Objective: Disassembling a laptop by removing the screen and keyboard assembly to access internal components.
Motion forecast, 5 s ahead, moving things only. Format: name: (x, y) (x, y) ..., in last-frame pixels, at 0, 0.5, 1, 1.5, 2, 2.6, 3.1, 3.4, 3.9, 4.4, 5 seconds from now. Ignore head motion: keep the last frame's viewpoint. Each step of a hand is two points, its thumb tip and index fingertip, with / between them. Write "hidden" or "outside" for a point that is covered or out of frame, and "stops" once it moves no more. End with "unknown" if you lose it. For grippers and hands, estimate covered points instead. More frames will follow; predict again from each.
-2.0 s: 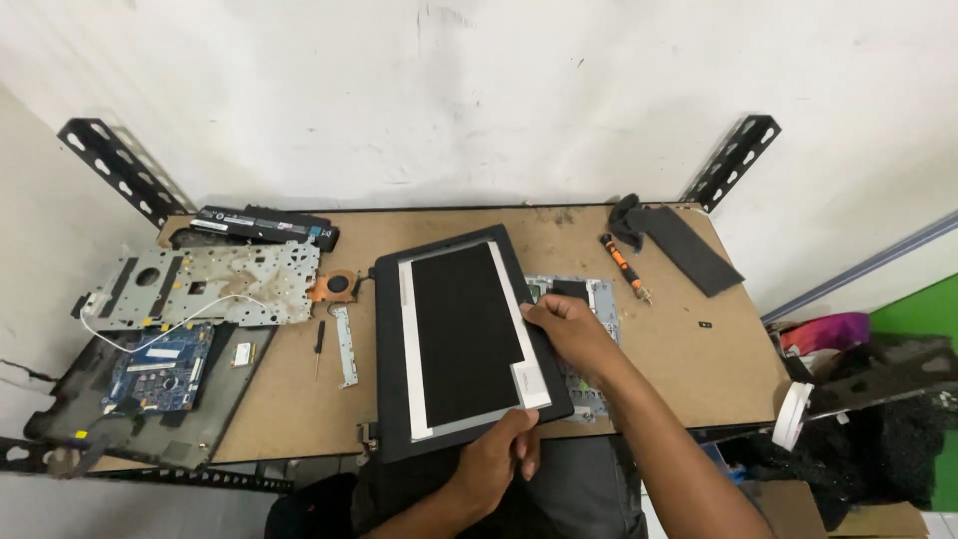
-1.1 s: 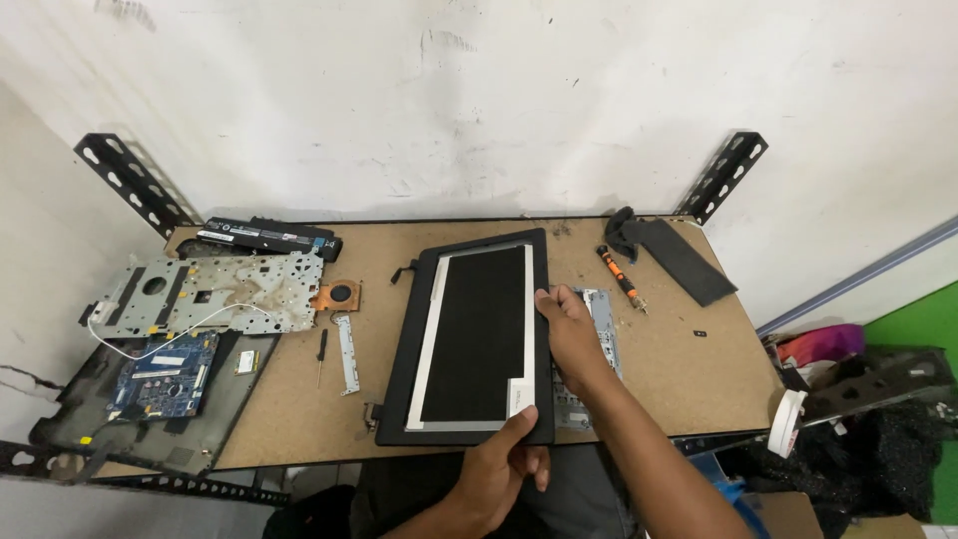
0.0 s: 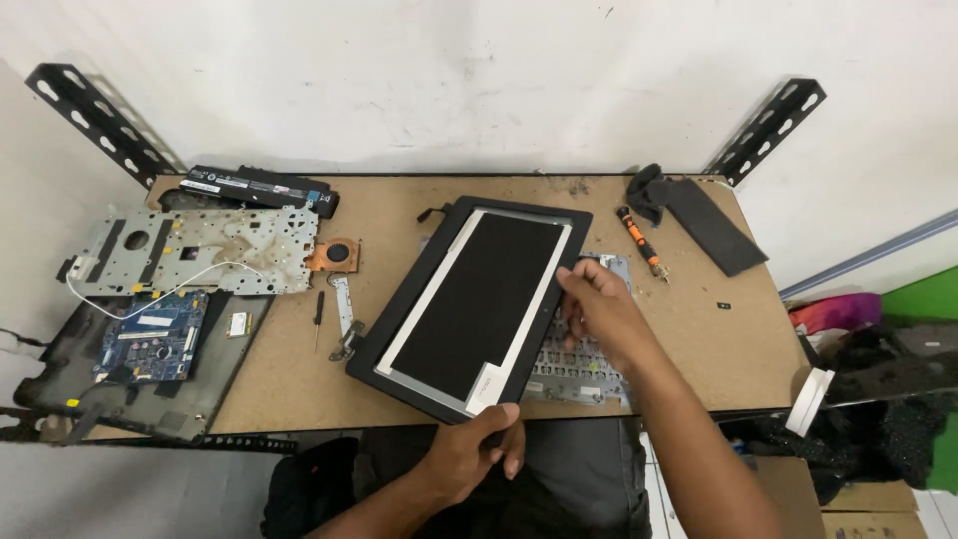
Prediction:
black laptop screen assembly: (472, 307) (489, 295) (487, 281) (484, 297) (487, 293) (505, 312) (493, 307) (489, 304) (490, 299) (497, 296) (496, 293)
left hand: (513, 404)/(509, 448) (484, 400)/(461, 438) (452, 340)/(454, 383) (499, 343)/(485, 385) (511, 341)/(495, 388) (501, 354)/(465, 392) (516, 366)/(509, 403) (503, 362)/(494, 393) (533, 404)/(534, 425) (521, 400)/(507, 426) (515, 395)/(496, 429)
right hand: (558, 270)/(575, 294) (605, 244)/(614, 276) (597, 267)/(598, 294) (615, 309)/(612, 356) (607, 338)/(619, 384) (626, 314)/(627, 359) (606, 316)/(589, 324) (618, 294)/(613, 316) (610, 298)/(618, 320) (585, 327)/(596, 324) (528, 365)/(559, 408)

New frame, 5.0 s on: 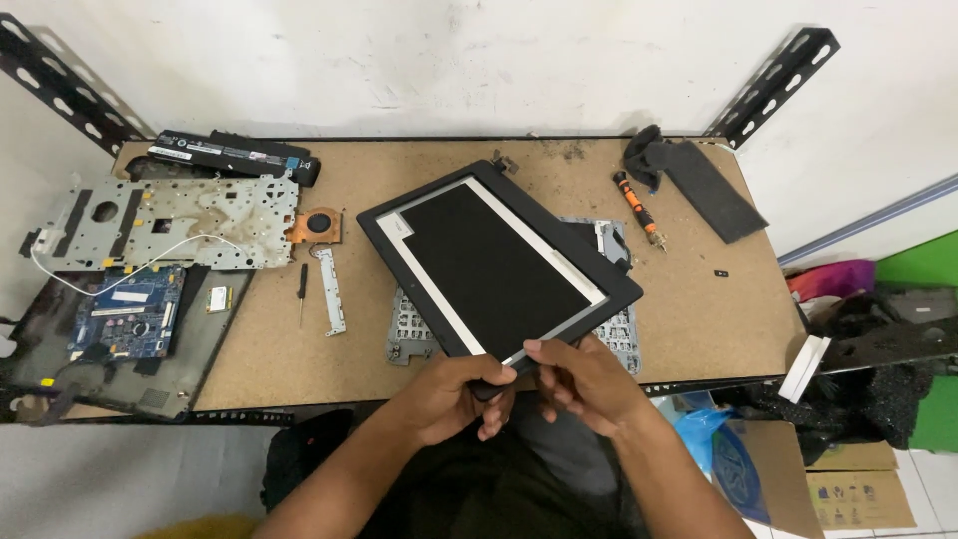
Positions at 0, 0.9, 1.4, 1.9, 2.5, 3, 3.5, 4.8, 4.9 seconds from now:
black laptop screen assembly: (491, 269) (496, 264) (497, 262) (490, 263) (490, 263) (491, 266) (486, 271) (466, 262) (459, 265)
left hand: (512, 374)/(491, 409) (512, 360)/(485, 399) (518, 380)/(507, 409) (502, 348)/(494, 398) (506, 349)/(493, 396) (508, 352)/(492, 397) (531, 349)/(533, 403) (517, 329)/(533, 381) (499, 337)/(515, 389)
right hand: (525, 343)/(556, 387) (556, 312)/(564, 363) (550, 320)/(570, 359) (517, 331)/(532, 381) (547, 345)/(543, 387) (572, 318)/(558, 366) (569, 325)/(571, 369) (601, 328)/(581, 335) (653, 282)/(570, 316)

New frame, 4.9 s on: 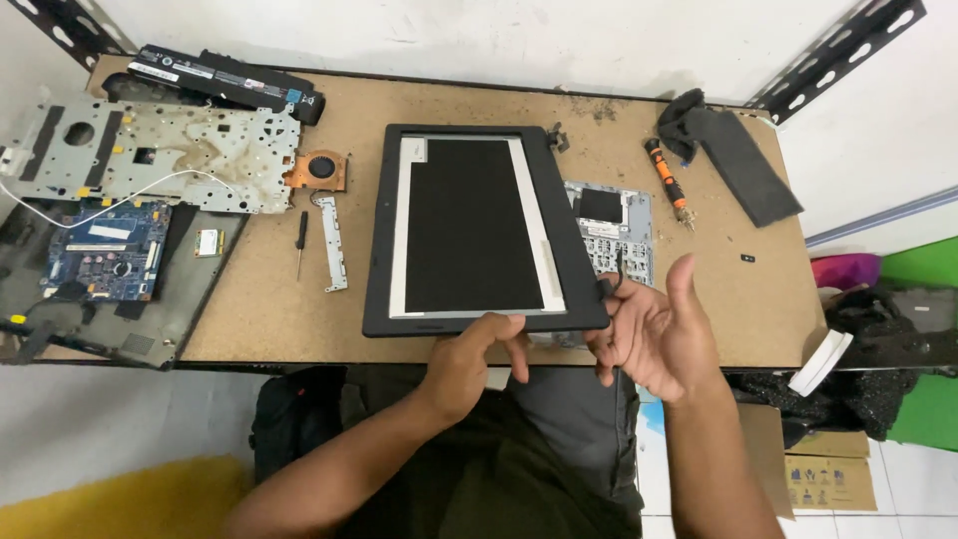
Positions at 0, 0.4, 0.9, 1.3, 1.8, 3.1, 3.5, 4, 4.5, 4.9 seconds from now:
black laptop screen assembly: (479, 226) (458, 227) (493, 177) (521, 164) (510, 185) (511, 168) (499, 154) (499, 140) (506, 174) (515, 186)
left hand: (517, 308)/(530, 364) (465, 313)/(474, 364) (412, 242)/(435, 268) (381, 195)/(394, 189) (343, 177)/(384, 172) (351, 153)/(374, 158) (343, 129)/(377, 133) (346, 99)/(384, 108) (353, 139)/(383, 148) (366, 139)/(403, 153)
right hand: (690, 262)/(595, 290) (596, 205)/(555, 235) (584, 198)/(573, 197) (602, 239)/(597, 226) (672, 205)/(643, 198) (675, 201)/(656, 180) (663, 182)/(639, 157) (663, 182)/(641, 154) (665, 226)/(647, 194) (669, 238)/(645, 221)

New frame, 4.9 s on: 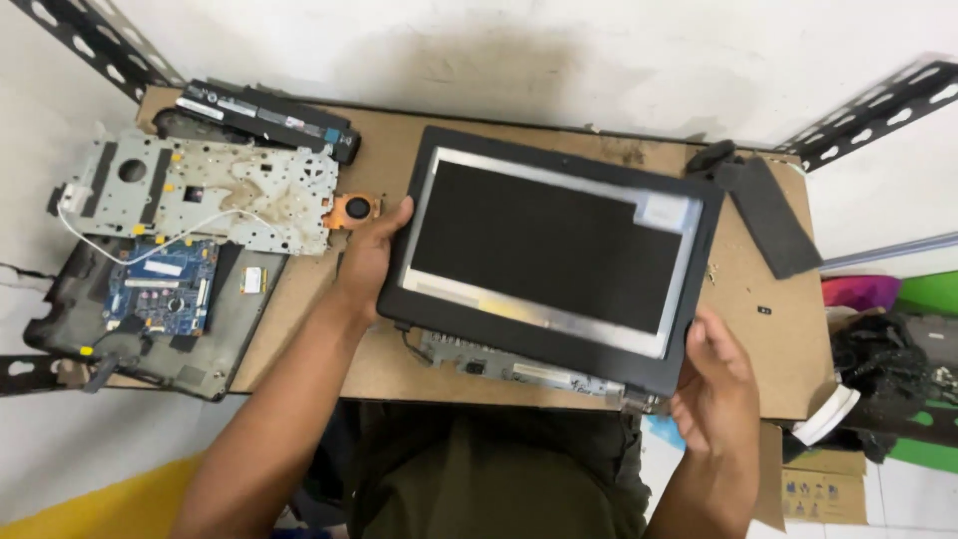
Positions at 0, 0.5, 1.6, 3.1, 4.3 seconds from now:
black laptop screen assembly: (548, 255) (519, 204) (471, 170) (462, 166) (471, 179)
silver laptop keyboard assembly: (524, 367) (524, 367) (551, 314) (573, 357) (711, 399)
left hand: (408, 200)/(441, 209) (372, 182)/(400, 185) (346, 167)/(374, 168) (326, 167)/(358, 169) (339, 179)/(372, 179)
right hand: (692, 325)/(670, 294) (669, 237)/(653, 217) (589, 259)/(599, 225) (625, 295)/(612, 275) (786, 363)/(770, 339)

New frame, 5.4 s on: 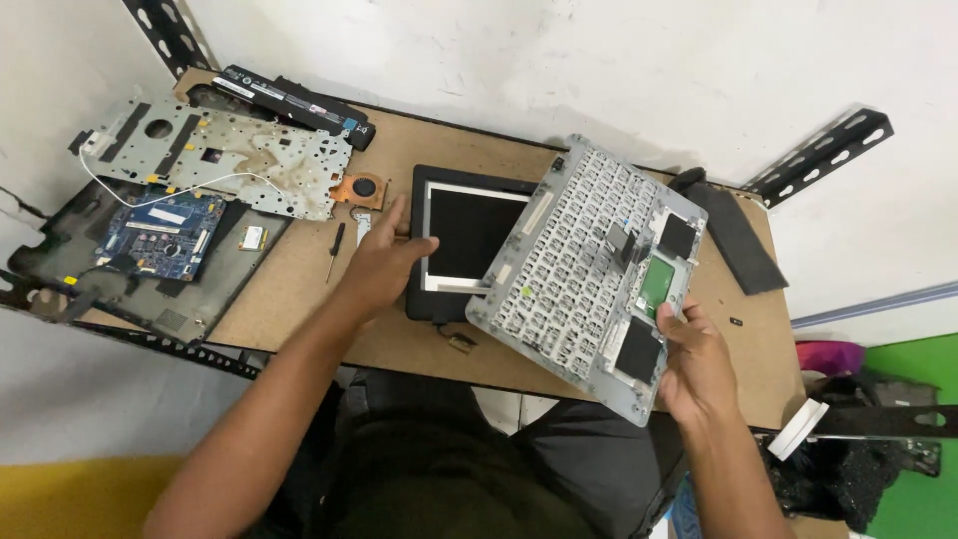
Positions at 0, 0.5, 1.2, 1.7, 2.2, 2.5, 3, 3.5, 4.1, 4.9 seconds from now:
black laptop screen assembly: (501, 244) (534, 266) (534, 266) (534, 266) (534, 266) (534, 266) (515, 258) (524, 253) (530, 275) (536, 284)
silver laptop keyboard assembly: (596, 269) (577, 253) (557, 250) (551, 254) (564, 256) (618, 252) (664, 255) (656, 279) (674, 305) (681, 363)
left hand: (434, 242)/(402, 197) (450, 276)/(415, 208) (462, 288)/(438, 226) (455, 286)/(436, 222) (446, 293)/(446, 246) (469, 358)/(483, 307) (456, 340)/(467, 326) (432, 323)/(445, 312) (467, 364)/(477, 354) (478, 263)/(460, 208)
right hand: (663, 304)/(662, 291) (603, 299)/(622, 274) (559, 298)/(591, 272) (554, 313)/(570, 293) (589, 310)/(602, 283) (660, 315)/(667, 282) (714, 312)/(714, 269) (742, 304)/(726, 268) (766, 326)/(751, 283) (771, 401)/(755, 360)

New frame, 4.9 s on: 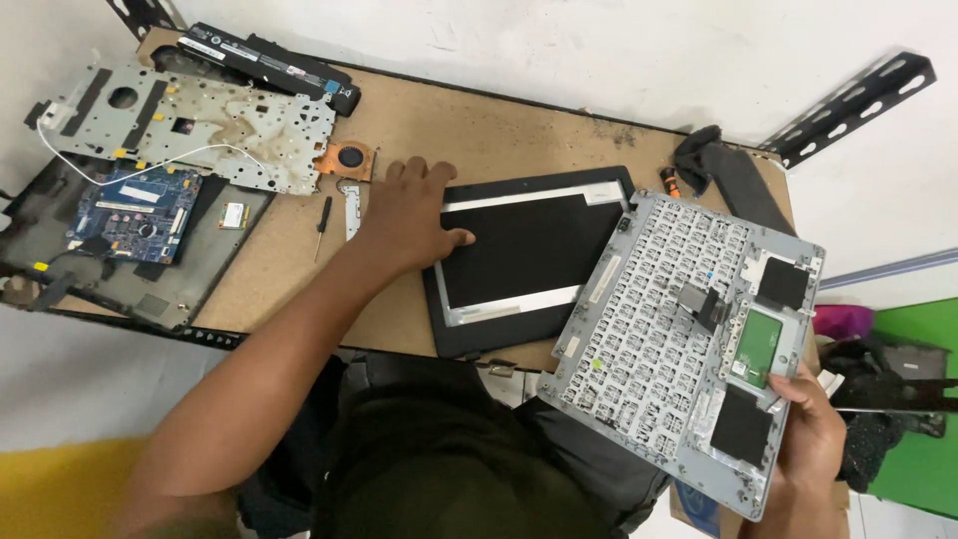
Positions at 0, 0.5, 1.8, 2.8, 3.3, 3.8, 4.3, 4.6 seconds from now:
black laptop screen assembly: (534, 258) (529, 252) (506, 236) (476, 263) (476, 263) hidden hidden hidden
silver laptop keyboard assembly: (687, 338) (679, 280) (651, 228) (595, 208) (568, 201) (563, 207) stops
left hand: (472, 237)/(451, 178) (443, 186)/(454, 176) (449, 162)/(453, 148) (454, 125)/(462, 125) (449, 158)/(456, 159) (465, 171)/(457, 161) (466, 168)/(470, 150) (464, 170)/(460, 158)
right hand: (782, 378)/(766, 334) (774, 293)/(759, 271) (737, 234)/(717, 184) (662, 149)/(641, 130) (611, 133)/(602, 131) (602, 133)/(590, 132) (660, 140)/(657, 129) (684, 226)/(703, 181)

